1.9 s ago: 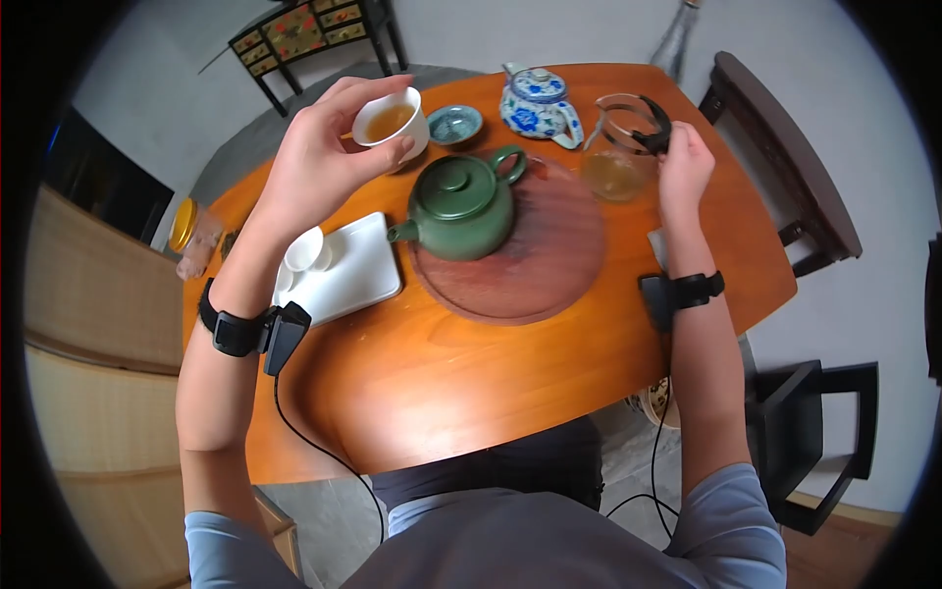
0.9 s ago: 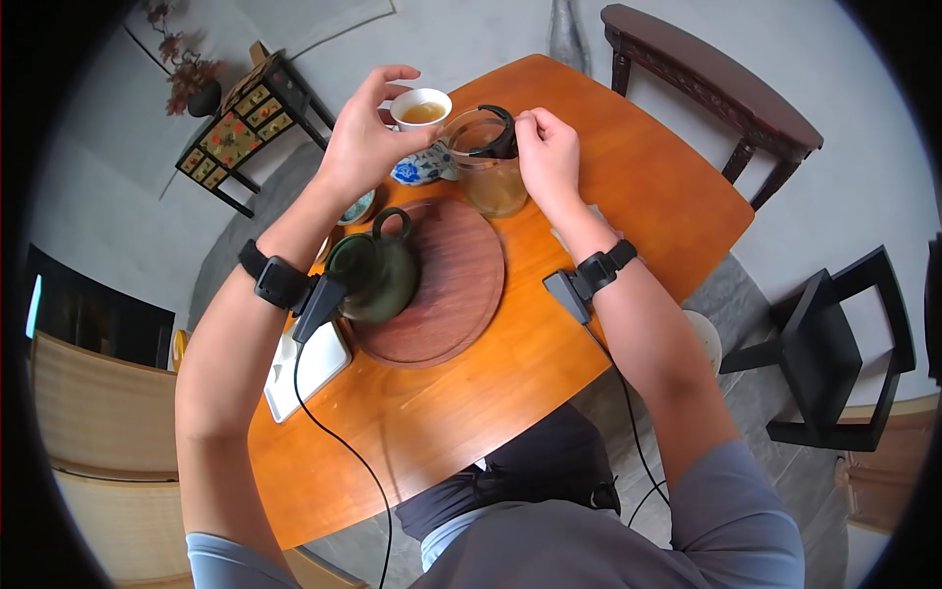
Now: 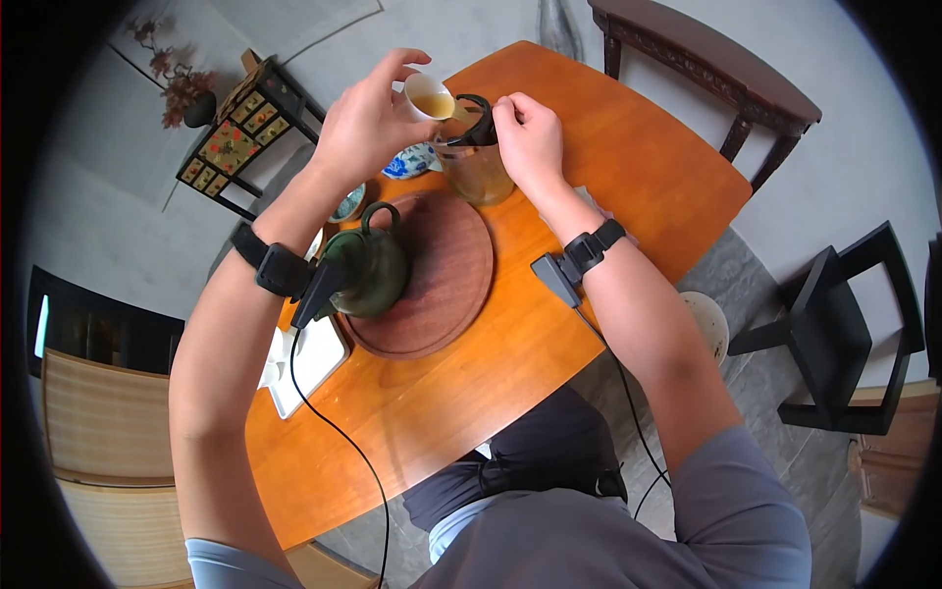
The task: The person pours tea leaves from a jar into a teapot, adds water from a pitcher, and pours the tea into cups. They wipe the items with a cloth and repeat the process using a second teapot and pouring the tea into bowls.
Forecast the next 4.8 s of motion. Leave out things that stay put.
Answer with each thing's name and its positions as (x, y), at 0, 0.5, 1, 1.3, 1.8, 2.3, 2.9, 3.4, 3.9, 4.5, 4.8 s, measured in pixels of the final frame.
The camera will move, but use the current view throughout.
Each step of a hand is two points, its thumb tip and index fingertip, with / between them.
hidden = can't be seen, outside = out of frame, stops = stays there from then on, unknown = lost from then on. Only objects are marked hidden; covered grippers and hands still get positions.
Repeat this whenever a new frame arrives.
small white teacup: (428, 100) (432, 85) (433, 63) (438, 68) (445, 101) (341, 140) (278, 304) (301, 317) stops
left hand: (430, 124)/(425, 60) (420, 105)/(441, 50) (410, 86)/(455, 38) (418, 90)/(458, 43) (423, 105)/(451, 59) (350, 162)/(321, 117) (285, 314)/(267, 287) (303, 330)/(290, 302) (305, 331)/(288, 300) (289, 325)/(267, 325) (320, 367)/(288, 390)

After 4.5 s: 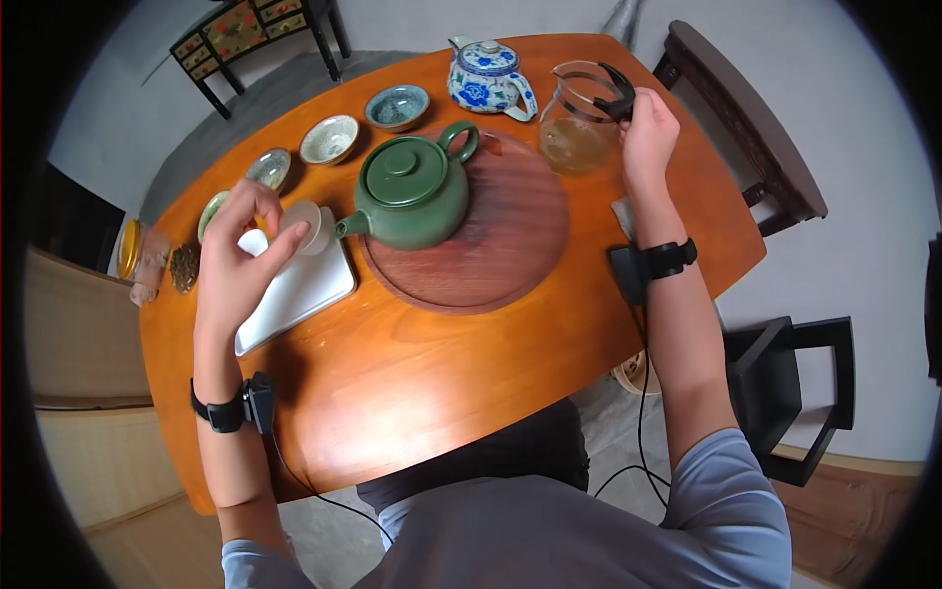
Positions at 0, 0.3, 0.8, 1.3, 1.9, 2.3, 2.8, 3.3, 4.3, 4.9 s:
glass pitcher with black handle: (581, 119) (581, 119) (580, 115) (587, 124) (582, 122) (598, 105) (624, 71) (628, 74) (610, 102) (611, 118)
gray and mauve cloth: (623, 218) (623, 218) (623, 218) (659, 256) (659, 220) (658, 197) (656, 169) (651, 164) (663, 134) (681, 116)
left hand: (305, 234)/(271, 226) (369, 307)/(305, 331) (640, 183)/(631, 204) (644, 175)/(623, 152) (633, 148)/(619, 161) (624, 118)/(614, 157) (607, 63)/(593, 122) (602, 65)/(597, 121) (618, 116)/(621, 161) (634, 142)/(650, 166)
right hand: (637, 92)/(618, 94) (637, 90)/(618, 84) (639, 101)/(625, 87) (640, 220)/(643, 208) (649, 104)/(619, 100) (654, 102)/(617, 75) (633, 121)/(610, 112) (645, 107)/(603, 88) (684, 106)/(661, 98) (681, 114)/(694, 108)

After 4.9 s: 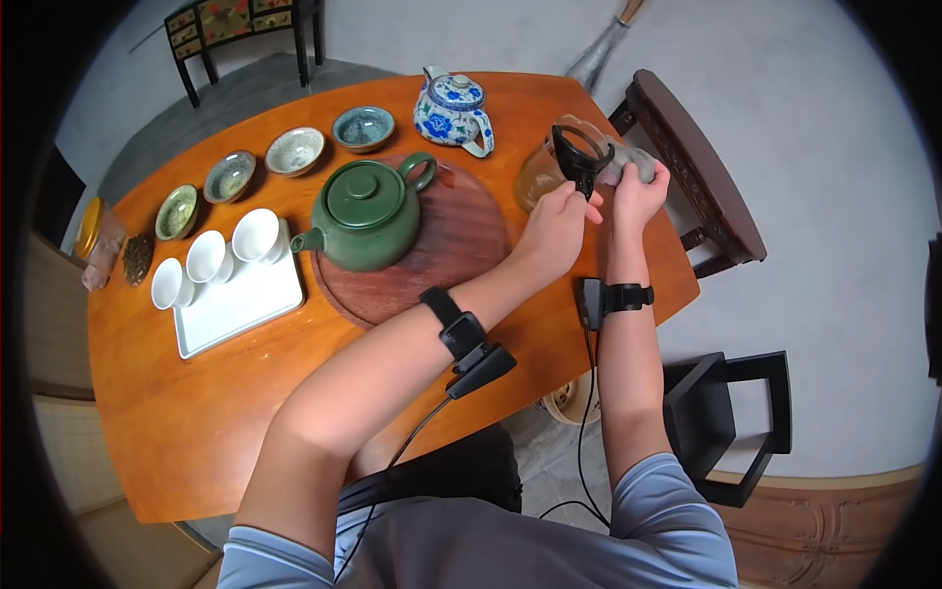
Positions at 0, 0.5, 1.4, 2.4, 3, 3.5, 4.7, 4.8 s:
green teapot: (365, 215) (365, 215) (368, 215) (393, 231) (328, 156) (285, 132) (296, 144) (298, 140)
gray and mauve cloth: (630, 163) (636, 165) (430, 152) (456, 176) (468, 191) (448, 187) (435, 224) (449, 178)
left hand: (581, 188)/(593, 210) (585, 206)/(563, 208) (477, 198)/(457, 177) (406, 287)/(405, 312) (272, 185)/(278, 226) (213, 154)/(217, 211) (232, 163)/(227, 217) (236, 164)/(233, 216)
right hand: (630, 162)/(644, 157) (645, 166)/(661, 161) (458, 185)/(445, 158) (464, 201)/(459, 183) (474, 186)/(472, 176) (456, 191)/(449, 167) (443, 229)/(429, 215) (462, 184)/(442, 168)

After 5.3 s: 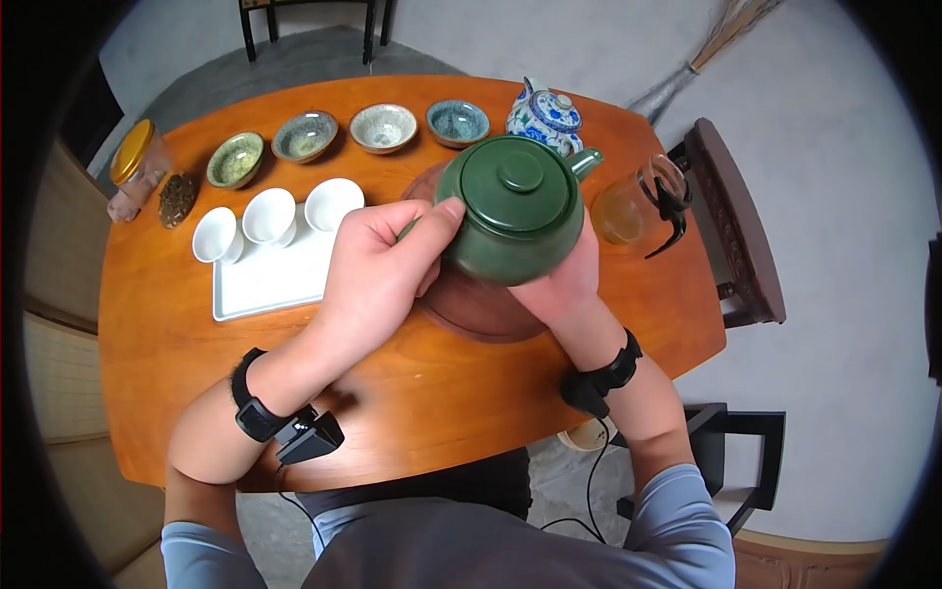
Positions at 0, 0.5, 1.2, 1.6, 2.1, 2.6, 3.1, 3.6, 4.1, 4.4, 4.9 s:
green teapot: (511, 209) (501, 202) (470, 216) (471, 223) (455, 230) (442, 223) (464, 207) (489, 203) stops
gray and mauve cloth: (540, 237) (530, 278) (545, 213) (558, 255) (518, 267) (531, 240) (556, 243) (573, 233) (373, 200) (393, 190) (405, 240)
left hand: (453, 202)/(431, 269) (449, 197)/(446, 252) (443, 228)/(452, 270) (457, 250)/(470, 285) (482, 339)/(459, 289) (437, 344)/(454, 314) (445, 334)/(456, 318) (469, 335)/(464, 318) (317, 237)/(339, 181) (327, 230)/(345, 180) (329, 223)/(343, 177)
right hand: (566, 183)/(513, 156) (553, 199)/(516, 194) (568, 215)/(551, 216) (569, 184)/(570, 203) (469, 287)/(511, 190) (495, 248)/(514, 168) (538, 211)/(543, 195) (585, 191)/(585, 191) (410, 215)/(380, 178) (402, 236)/(394, 214) (407, 315)/(403, 278)

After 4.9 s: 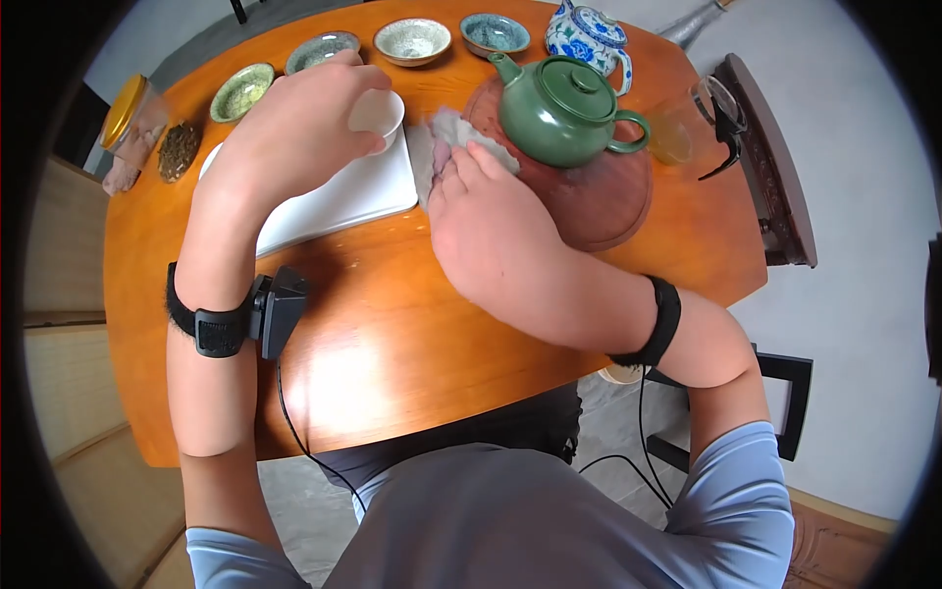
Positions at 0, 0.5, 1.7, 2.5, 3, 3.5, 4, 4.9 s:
small white teacup: (375, 116) (374, 119) (412, 22) (434, 65) outside outside (360, 88) (374, 111)
gray and mauve cloth: (453, 149) (452, 273) (476, 28) (467, 117) (422, 66) (358, 162) (370, 204) (461, 170)
left hand: (363, 133)/(378, 83) (363, 137)/(391, 85) (409, 33)/outside (386, 100)/(445, 14) outside outside (349, 106)/(356, 59) (371, 141)/(377, 94)
right hand: (459, 234)/(451, 192) (474, 326)/(462, 304) outside (468, 3)/(411, 30) (416, 24)/(396, 45) (377, 208)/(347, 156) (401, 202)/(382, 200) (464, 191)/(459, 151)

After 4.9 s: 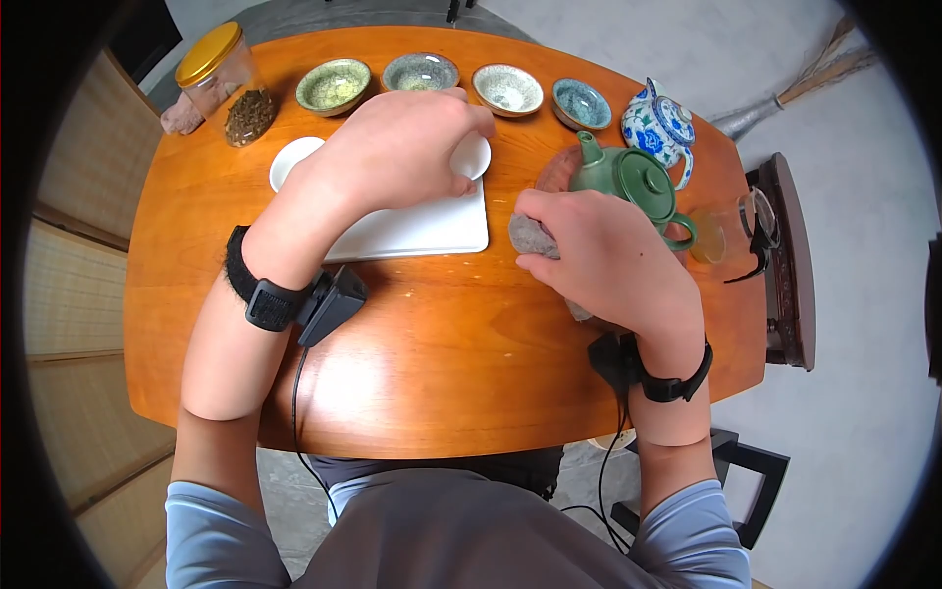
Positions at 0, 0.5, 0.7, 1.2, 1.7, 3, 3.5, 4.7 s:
small white teacup: hidden hidden (387, 154) (422, 91) (542, 186) (311, 51) (373, 125) (381, 152)
gray and mauve cloth: (536, 240) (536, 241) (535, 227) (571, 128) (529, 293) (361, 186) (368, 188) (379, 258)
left hand: (460, 185)/(475, 141) (443, 172)/(464, 108) (376, 180)/(391, 112) (436, 128)/(403, 81) (500, 215)/(562, 125) (352, 68)/(339, 22) (359, 152)/(376, 112) (320, 174)/(349, 97)
right hand: (534, 259)/(539, 222) (533, 260)/(540, 223) (520, 244)/(525, 207) (616, 120)/(573, 92) (572, 131)/(513, 105) (380, 233)/(361, 184) (392, 252)/(374, 205) (399, 261)/(387, 243)

